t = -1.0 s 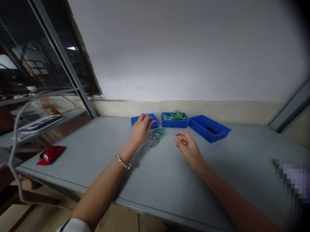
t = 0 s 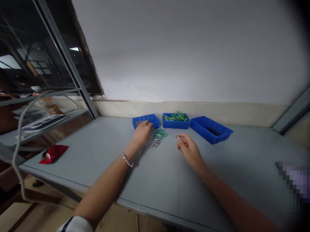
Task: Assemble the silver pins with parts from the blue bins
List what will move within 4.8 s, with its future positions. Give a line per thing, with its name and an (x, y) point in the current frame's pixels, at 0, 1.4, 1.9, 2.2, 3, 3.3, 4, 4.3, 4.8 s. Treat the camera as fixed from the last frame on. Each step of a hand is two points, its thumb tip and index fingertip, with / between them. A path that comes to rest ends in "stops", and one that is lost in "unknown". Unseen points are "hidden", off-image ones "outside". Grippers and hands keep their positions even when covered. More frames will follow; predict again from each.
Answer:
clear bag of green parts: (161, 134) (175, 134) (175, 136) (174, 136) (176, 136) (173, 142) (174, 140) (174, 138) (177, 145)
left hand: (153, 129)/(153, 126) (170, 132)/(170, 136) (171, 135)/(171, 139) (171, 137)/(171, 141) (173, 138)/(174, 138) (169, 139)/(175, 133) (175, 140)/(169, 147) (174, 138)/(169, 146) (169, 141)/(177, 139)
right hand: (178, 138)/(176, 138) (178, 137)/(179, 142) (179, 138)/(180, 142) (178, 138)/(180, 142) (181, 135)/(176, 144) (179, 138)/(178, 142) (180, 137)/(180, 142) (182, 134)/(181, 143) (178, 140)/(177, 143)

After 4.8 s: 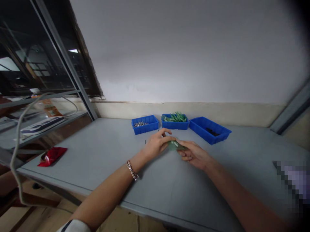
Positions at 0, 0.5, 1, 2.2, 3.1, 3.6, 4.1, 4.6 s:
clear bag of green parts: (176, 146) (179, 138) (181, 114) (176, 117) stops
blue bin of black parts: (210, 130) (210, 130) (210, 130) (209, 128) (204, 125) (204, 125) (203, 123) (201, 123)
silver pin: hidden hidden hidden hidden hidden (177, 130) (198, 123) (192, 126)
left hand: (168, 142)/(176, 140) (160, 132)/(162, 128) (154, 130)/(157, 127) (141, 127)/(140, 124) (143, 128)/(140, 119) (145, 128)/(142, 120) (145, 128)/(144, 120) (149, 129)/(150, 124)
right hand: (177, 141)/(176, 144) (182, 135)/(183, 139) (183, 114)/(184, 116) (199, 126)/(198, 127) (177, 130)/(176, 130) (181, 130)/(181, 131) (199, 125)/(198, 125) (193, 129)/(192, 128)

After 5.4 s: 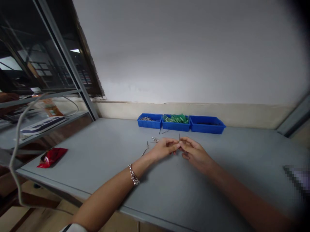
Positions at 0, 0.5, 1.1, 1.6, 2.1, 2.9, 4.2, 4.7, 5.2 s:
silver pin: (180, 139) (180, 143) (180, 143) (151, 117) hidden hidden hidden hidden hidden
silver pin: hidden hidden hidden hidden hidden (154, 135) (174, 138) (177, 140) (178, 139)
left hand: (182, 145)/(183, 149) (183, 149)/(180, 151) (179, 142)/(180, 150) (150, 117)/(149, 116) (150, 120)/(151, 120) (152, 135)/(153, 135) (172, 138)/(171, 137) (174, 140)/(172, 139) (176, 139)/(174, 138)
right hand: (180, 142)/(179, 140) (180, 141)/(181, 141) (183, 139)/(183, 140) (183, 139)/(182, 135) (183, 138)/(181, 136) (181, 141)/(179, 143) stops

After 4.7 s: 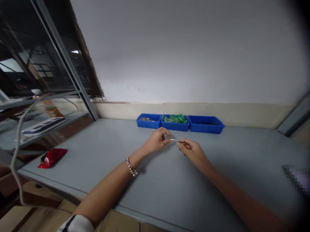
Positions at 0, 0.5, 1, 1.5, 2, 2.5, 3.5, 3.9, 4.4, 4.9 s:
silver pin: (159, 132) (159, 132) (159, 132) (159, 132) hidden hidden (172, 143) (174, 143) (174, 143) (165, 132)
left hand: (172, 140)/(171, 139) (174, 139)/(172, 138) (176, 141)/(174, 141) (150, 116)/(150, 117) (157, 125)/(154, 125) (160, 130)/(159, 130) (174, 144)/(173, 143) (172, 141)/(172, 147) (173, 142)/(171, 145) (164, 132)/(163, 133)

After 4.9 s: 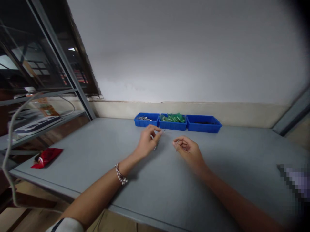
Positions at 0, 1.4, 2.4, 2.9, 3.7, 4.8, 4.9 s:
silver pin: hidden (150, 139) (171, 141) (171, 141) (172, 141) (143, 116) hidden
left hand: (161, 131)/(161, 132) (150, 139)/(150, 140) (172, 146)/(169, 141) (172, 145)/(169, 146) (171, 142)/(170, 144) (142, 116)/(142, 116) (142, 114)/(143, 113)

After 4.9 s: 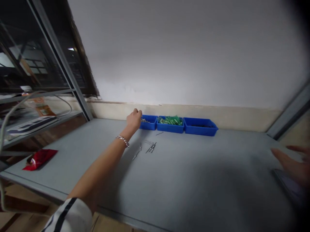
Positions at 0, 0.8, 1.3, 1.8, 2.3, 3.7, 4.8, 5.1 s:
silver pin: (159, 133) (167, 137) (172, 139) (174, 149) (176, 152) (152, 122) hidden hidden
left hand: (140, 116)/(141, 115) (160, 132)/(160, 132) (171, 138)/(170, 137) (176, 152)/(173, 151) (175, 151)/(174, 155) (152, 123)/(153, 122) unknown

